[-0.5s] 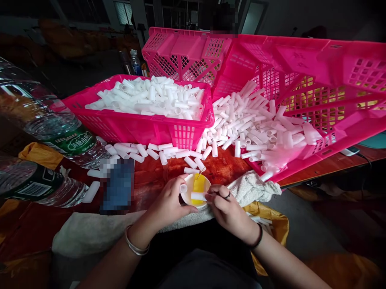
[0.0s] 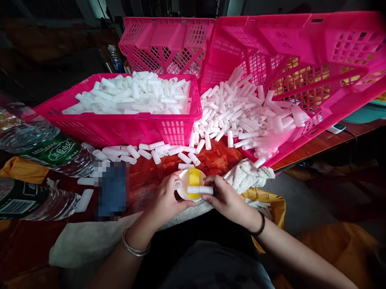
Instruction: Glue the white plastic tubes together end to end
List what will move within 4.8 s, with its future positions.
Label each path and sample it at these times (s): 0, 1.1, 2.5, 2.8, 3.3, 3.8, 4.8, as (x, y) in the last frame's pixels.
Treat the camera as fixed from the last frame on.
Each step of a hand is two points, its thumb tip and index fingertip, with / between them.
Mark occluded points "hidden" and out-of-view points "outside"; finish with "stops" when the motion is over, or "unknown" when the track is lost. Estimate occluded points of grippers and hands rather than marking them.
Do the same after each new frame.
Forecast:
white plastic tube: (179, 185) (189, 194) hidden hidden hidden hidden hidden
white plastic tube: (200, 190) (214, 193) hidden hidden hidden hidden hidden
left hand: (192, 202)/(184, 175) (192, 198)/(193, 186) (189, 202)/(182, 165) (191, 202)/(180, 167) stops
right hand: (205, 193)/(203, 188) (218, 195)/(214, 190) (209, 174)/(201, 163) (189, 171)/(189, 173) (195, 171)/(194, 176) (199, 167)/(199, 173) (202, 165)/(198, 172)

